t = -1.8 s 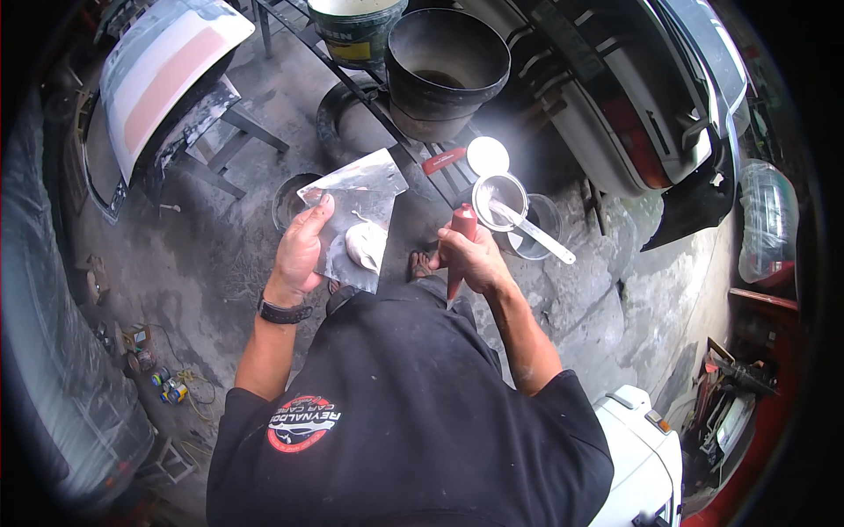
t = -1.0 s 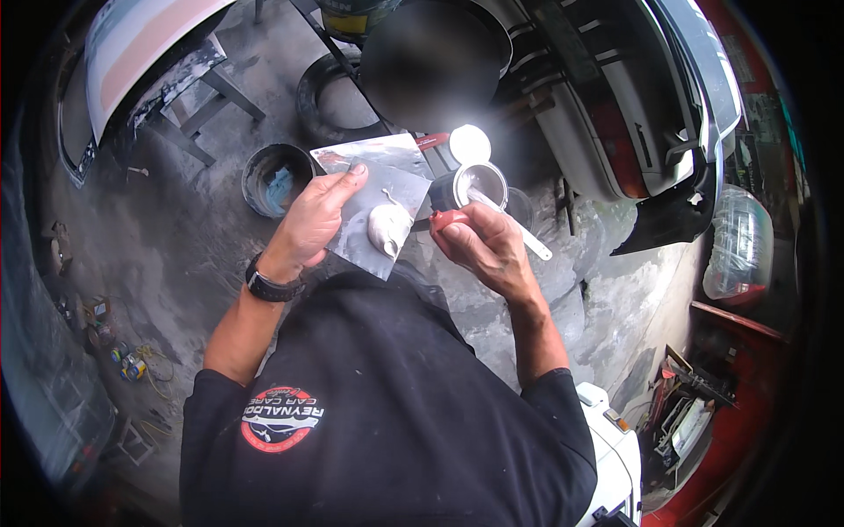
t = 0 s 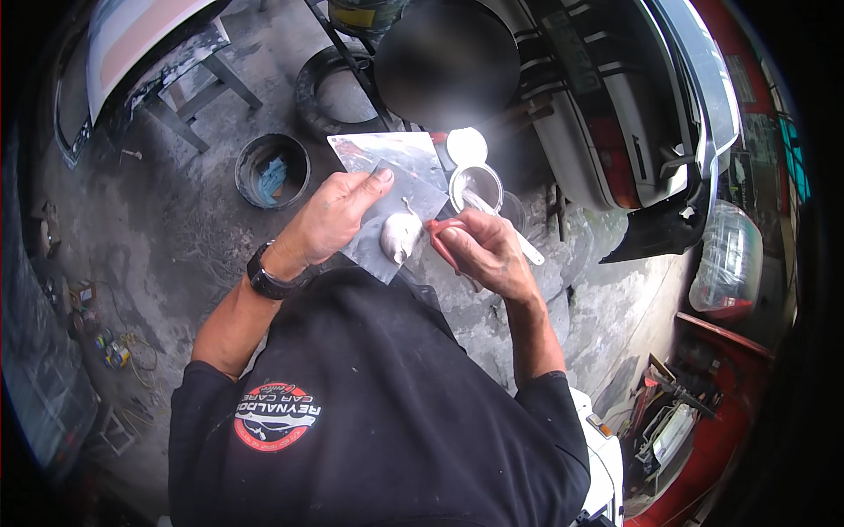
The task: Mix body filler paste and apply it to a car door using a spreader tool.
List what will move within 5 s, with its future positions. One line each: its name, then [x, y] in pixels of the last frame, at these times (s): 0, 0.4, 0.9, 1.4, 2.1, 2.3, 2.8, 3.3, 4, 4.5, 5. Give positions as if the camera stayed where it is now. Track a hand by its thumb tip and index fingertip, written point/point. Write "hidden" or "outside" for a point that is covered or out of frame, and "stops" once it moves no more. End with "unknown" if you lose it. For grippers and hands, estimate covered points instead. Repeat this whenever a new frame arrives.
small metal mixing plate with filler: [393, 229] [396, 224] [390, 206] [319, 211] [311, 218] [259, 235] [115, 287] [78, 259] [51, 230] [49, 233] [46, 201]
large metal spreader: [390, 154] [390, 143] [400, 144] [351, 165] [332, 171] [275, 177] [101, 256] hidden hidden hidden hidden
red hardener tube: [446, 240] [451, 227] [488, 232] [570, 221] [537, 156] [511, 156] hidden hidden hidden hidden hidden
left hand: [388, 170]/[417, 188] [385, 178]/[404, 199] [376, 166]/[396, 168] [306, 174]/[331, 178] [294, 189]/[318, 185] [230, 211]/[263, 197] [94, 285]/[111, 267] [61, 260]/[76, 237] [41, 233]/[50, 214] [39, 235]/[48, 219] [38, 202]/[45, 186]
right hand: [446, 232]/[439, 238] [448, 226]/[445, 239] [468, 237]/[459, 245] [484, 236]/[483, 233] [497, 219]/[493, 221] [430, 279]/[428, 290] [325, 250]/[326, 243] [117, 141]/[116, 104] [99, 96]/[111, 64] [100, 71]/[108, 45] [104, 122]/[112, 86]

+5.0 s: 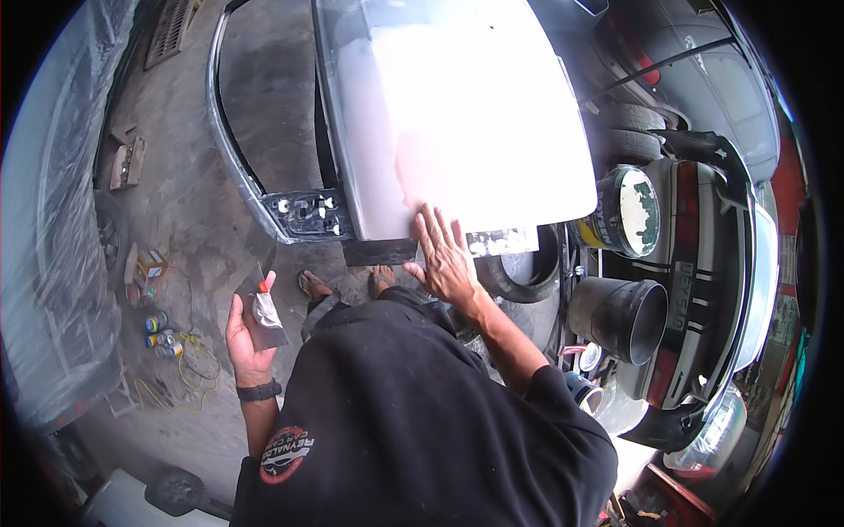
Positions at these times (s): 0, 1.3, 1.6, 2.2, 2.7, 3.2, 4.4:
small metal mixing plate with filler: [264, 314] [258, 325] [240, 336] [279, 312] [284, 301] [278, 298] [278, 294]
large metal spreader: hidden [295, 350] [324, 303] [557, 234] [578, 187] [573, 170] [481, 340]
left hand: [233, 296]/[256, 280] [245, 304]/[258, 314] [216, 306]/[236, 315] [247, 280]/[276, 278] [259, 273]/[287, 262] [253, 274]/[280, 265] [245, 265]/[275, 267]
right hand: [405, 265]/[425, 215] [309, 362]/[295, 341] [356, 305]/[346, 291] [575, 254]/[571, 235] [580, 195]/[579, 195] [575, 185]/[572, 185] [501, 352]/[502, 348]

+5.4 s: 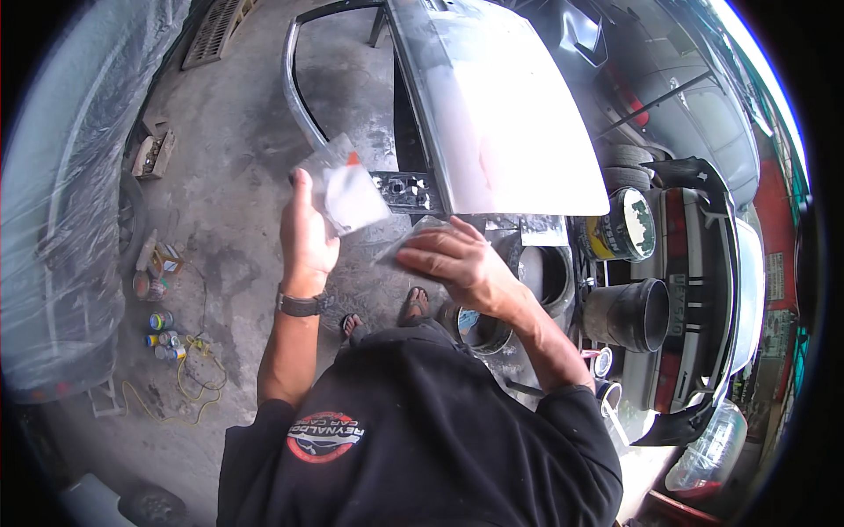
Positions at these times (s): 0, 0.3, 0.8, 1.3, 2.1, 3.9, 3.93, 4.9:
small metal mixing plate with filler: [343, 188] [368, 190] [373, 208] [392, 204] [367, 203] [408, 223] [405, 220] [359, 212]
large metal spreader: [414, 248] [401, 239] [437, 234] [451, 228] [440, 264] [460, 230] [452, 236] [451, 203]
left hand: [296, 171]/[333, 166] [351, 194]/[394, 187] [357, 204]/[377, 198] [383, 201]/[399, 196] [330, 183]/[360, 178] [399, 213]/[409, 227] [396, 210]/[407, 224] [329, 206]/[354, 191]
right hand: [439, 284]/[405, 250] [422, 269]/[389, 231] [442, 263]/[427, 221] [458, 260]/[436, 222] [445, 289]/[421, 261] [456, 267]/[439, 234] [451, 274]/[433, 242] [462, 228]/[453, 186]

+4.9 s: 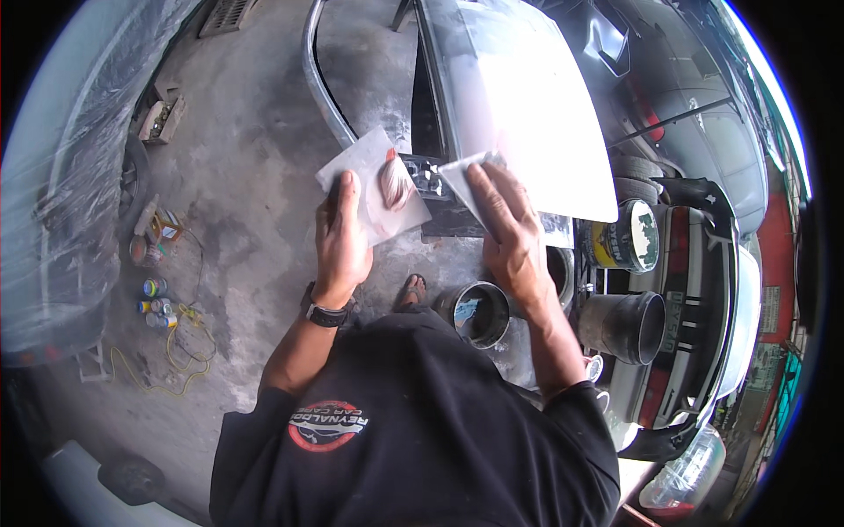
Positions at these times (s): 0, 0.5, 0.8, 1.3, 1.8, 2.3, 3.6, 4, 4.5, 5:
small metal mixing plate with filler: [376, 187] [383, 196] [396, 195] [400, 185] [389, 181] [378, 181] [384, 198] [389, 179] [379, 181] [394, 190]
large metal spreader: [472, 188] [472, 184] [434, 194] [440, 216] [446, 225] [436, 204] [426, 239] [450, 227] [453, 188] [446, 194]
left hand: [346, 177]/[372, 165] [359, 181]/[380, 183] [369, 176]/[393, 179] [392, 180]/[405, 203] [366, 165]/[412, 164] [349, 172]/[374, 166] [371, 180]/[386, 193] [365, 165]/[414, 164] [360, 173]/[381, 164] [376, 180]/[398, 182]
right hand: [479, 215]/[477, 171] [461, 220]/[458, 167] [464, 224]/[438, 178] [444, 254]/[420, 218] [449, 256]/[443, 212] [453, 236]/[442, 185] [436, 284]/[407, 247] [446, 272]/[439, 227] [471, 222]/[462, 181] [463, 228]/[446, 186]

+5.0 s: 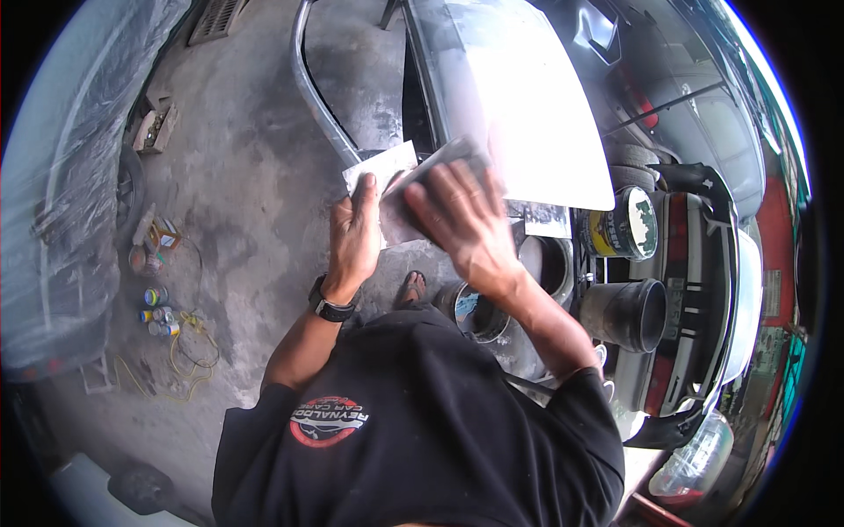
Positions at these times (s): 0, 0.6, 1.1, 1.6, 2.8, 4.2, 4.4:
small metal mixing plate with filler: [384, 187] [380, 198] [260, 161] [291, 84] [357, 37] [399, 66] [409, 70]
large metal spreader: [435, 188] [446, 181] [342, 193] [351, 57] [370, 63] [380, 102] [395, 94]
left hand: [365, 178]/[388, 179] [358, 181]/[376, 206] [224, 155]/[257, 141] [273, 57]/[293, 58] [373, 26]/[372, 41] [417, 55]/[412, 75] [426, 56]/[421, 80]
right hand: [454, 222]/[435, 180] [453, 216]/[436, 178] [357, 227]/[331, 198] [339, 85]/[335, 51] [331, 76]/[352, 61] [360, 112]/[396, 89] [361, 105]/[399, 84]

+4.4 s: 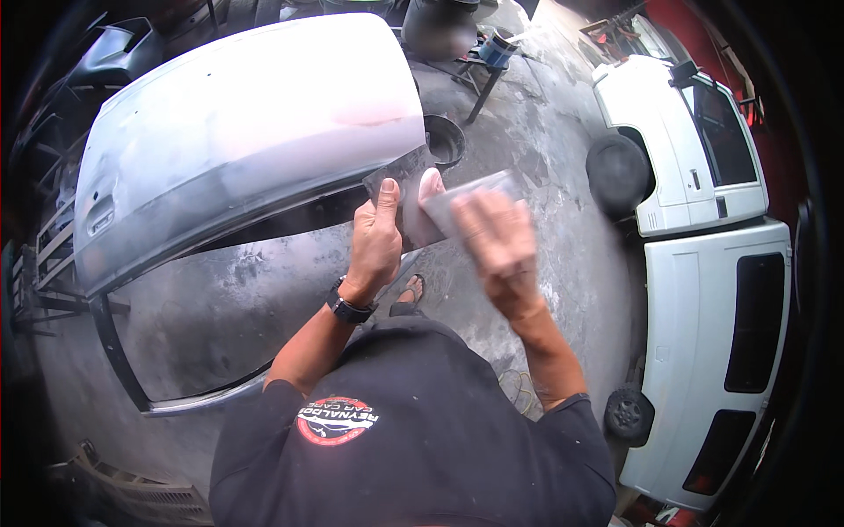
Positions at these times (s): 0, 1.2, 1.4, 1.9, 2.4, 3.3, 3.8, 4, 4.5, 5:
small metal mixing plate with filler: [409, 200] [404, 188] [408, 177] [440, 180] [420, 174] [427, 190] [382, 148] [421, 178] [379, 154] [419, 184]
large metal spreader: [472, 207] [459, 200] [461, 231] [481, 172] [504, 171] [482, 161] [471, 201] [476, 180] [454, 232] [468, 206]
left hand: [386, 182]/[420, 185] [419, 178]/[432, 198] [391, 154]/[412, 179] [414, 159]/[444, 157] [392, 154]/[430, 164] [409, 160]/[434, 187] [343, 131]/[382, 127] [380, 144]/[424, 138] [351, 145]/[379, 141] [396, 172]/[417, 177]
right hand: [485, 240]/[464, 203] [465, 230]/[445, 203] [458, 261]/[440, 234] [484, 203]/[474, 171] [499, 194]/[486, 158] [494, 193]/[476, 162] [478, 228]/[461, 204] [473, 213]/[475, 182] [474, 222]/[460, 211] [495, 218]/[490, 197]

